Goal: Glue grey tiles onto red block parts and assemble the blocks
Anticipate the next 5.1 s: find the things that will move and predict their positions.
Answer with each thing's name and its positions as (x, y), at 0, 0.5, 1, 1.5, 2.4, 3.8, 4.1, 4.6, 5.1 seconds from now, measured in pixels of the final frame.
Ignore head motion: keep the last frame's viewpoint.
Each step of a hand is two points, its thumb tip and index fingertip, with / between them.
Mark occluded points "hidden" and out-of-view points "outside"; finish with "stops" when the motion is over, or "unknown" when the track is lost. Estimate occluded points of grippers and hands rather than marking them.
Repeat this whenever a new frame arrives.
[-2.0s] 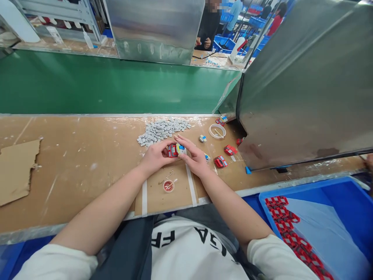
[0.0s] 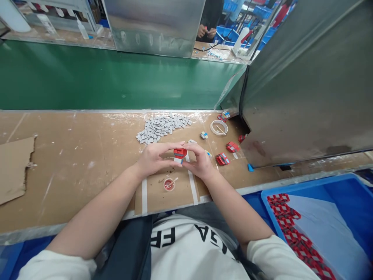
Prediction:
red block part with grey trim: (180, 153) (180, 152) (181, 154) (183, 160) (185, 161) (182, 146) (185, 153) stops
white, yellow and blue block: (178, 160) (179, 159) (179, 164) (181, 169) (184, 170) (181, 154) (184, 163) stops
left hand: (182, 168)/(184, 147) (182, 167)/(183, 147) (181, 168)/(183, 150) (180, 179)/(188, 153) (182, 181)/(189, 154) (182, 152)/(184, 144) (186, 166)/(187, 147) (186, 169)/(188, 148) (187, 169)/(188, 149)
right hand: (178, 164)/(183, 149) (179, 162)/(180, 148) (174, 173)/(175, 151) (178, 176)/(178, 157) (182, 175)/(180, 157) (178, 160)/(178, 153) (180, 175)/(178, 155) stops

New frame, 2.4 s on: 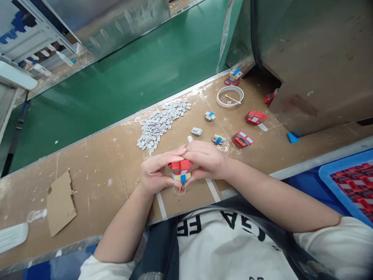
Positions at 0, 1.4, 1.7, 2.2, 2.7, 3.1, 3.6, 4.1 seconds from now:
red block part with grey trim: (181, 166) (176, 147) (181, 155) stops
white, yellow and blue block: (182, 178) (178, 156) (184, 166) (182, 169) stops
left hand: (182, 192)/(181, 158) (174, 157)/(179, 143) (182, 173)/(181, 147) (183, 177)/(182, 148) stops
right hand: (181, 184)/(176, 162) (174, 166)/(179, 152) (182, 182)/(179, 155) stops

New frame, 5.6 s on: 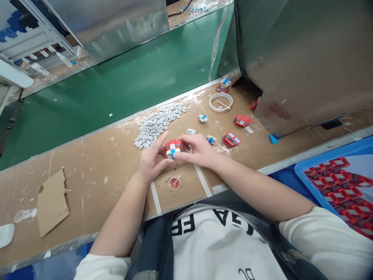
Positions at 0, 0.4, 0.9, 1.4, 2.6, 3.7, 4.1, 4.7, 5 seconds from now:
red block part with grey trim: (174, 145) (171, 152) (161, 158) (159, 160) (197, 65) stops
white, yellow and blue block: (173, 153) (168, 145) (155, 153) (153, 154) (196, 60) stops
red block part with grey trim: (231, 141) (231, 141) (231, 141) (231, 141) (231, 141) (167, 140) (174, 146) stops
thin wooden glue stick: (177, 180) (177, 180) (177, 180) (177, 180) (177, 180) (177, 180) (179, 176) (180, 151) (179, 151)
left hand: (174, 162)/(169, 134) (168, 139)/(170, 154) (165, 138)/(169, 155) (159, 137)/(169, 152) (163, 140)/(167, 150) (172, 150)/(165, 138) (179, 158)/(176, 146) (181, 159)/(175, 150) (181, 159)/(175, 150)
right hand: (171, 157)/(175, 150) (169, 132)/(180, 156) (168, 146)/(179, 158) (169, 154)/(181, 159) (204, 103)/(215, 108) (173, 181)/(187, 181) (177, 169)/(194, 170) (181, 145)/(194, 153) (179, 146)/(192, 153)

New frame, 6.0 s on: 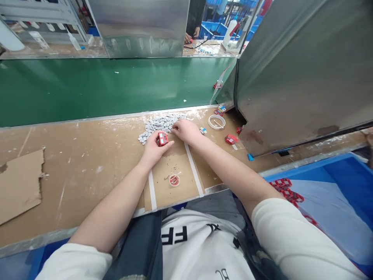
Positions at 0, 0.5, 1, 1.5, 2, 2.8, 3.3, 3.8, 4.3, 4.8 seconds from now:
small grey tile: hidden (173, 132) (171, 138) stops
left hand: (173, 142)/(167, 137) (172, 143)/(166, 138) (171, 144)/(166, 139) (170, 144)/(166, 138) (173, 147)/(168, 139) (176, 149)/(167, 139) (176, 149)/(167, 138) (174, 141)/(171, 137) unknown
right hand: (173, 130)/(174, 132) (173, 133)/(173, 133) (172, 138)/(168, 138) (169, 142)/(169, 138) (174, 142)/(170, 142) (171, 145)/(171, 140) (170, 142)/(168, 142) (168, 140)/(164, 140) (170, 139)/(172, 135) (173, 139)/(172, 139)

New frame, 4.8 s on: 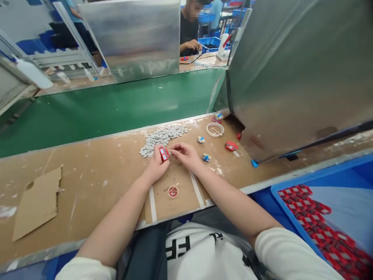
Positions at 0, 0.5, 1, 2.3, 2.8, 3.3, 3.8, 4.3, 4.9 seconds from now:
left hand: (167, 161)/(165, 151) (167, 161)/(167, 152) (166, 164)/(167, 153) (165, 165)/(169, 157) (165, 165)/(168, 154) (167, 166)/(168, 154) (168, 165)/(167, 155) (166, 157)/(169, 149) (167, 161)/(168, 154)
right hand: (169, 151)/(170, 151) (169, 154)/(169, 155) (169, 158)/(173, 163) (168, 158)/(174, 166) (168, 158)/(174, 164) (167, 154)/(172, 162) (164, 156)/(170, 161) (169, 157)/(169, 160) (168, 160)/(171, 164)

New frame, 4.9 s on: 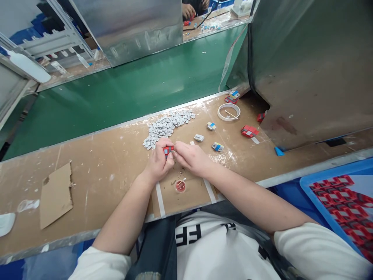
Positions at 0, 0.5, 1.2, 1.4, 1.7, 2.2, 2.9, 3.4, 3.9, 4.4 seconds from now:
red block part with grey trim: (169, 150) (168, 147) (167, 147) (167, 148) (169, 147) (175, 148) (178, 152) stops
thin wooden glue stick: (183, 184) (183, 184) (183, 184) (183, 184) (180, 183) (182, 185) (185, 150) (186, 153) (183, 182) (182, 183)
left hand: (171, 153)/(171, 146) (171, 152)/(171, 142) (167, 153)/(170, 142) (172, 158)/(171, 141) (179, 155)/(176, 140) (183, 160)/(181, 141) (187, 163)/(185, 146) (188, 163)/(185, 148) (187, 161)/(183, 145) (187, 161)/(183, 145)
right hand: (172, 153)/(176, 157) (173, 151)/(177, 154) (178, 165)/(190, 169) (180, 181)/(190, 184) (179, 182)/(189, 183) (182, 179)/(196, 184) (188, 144)/(199, 152) (187, 149)/(198, 156) (179, 174)/(199, 174) (179, 178)/(196, 178)

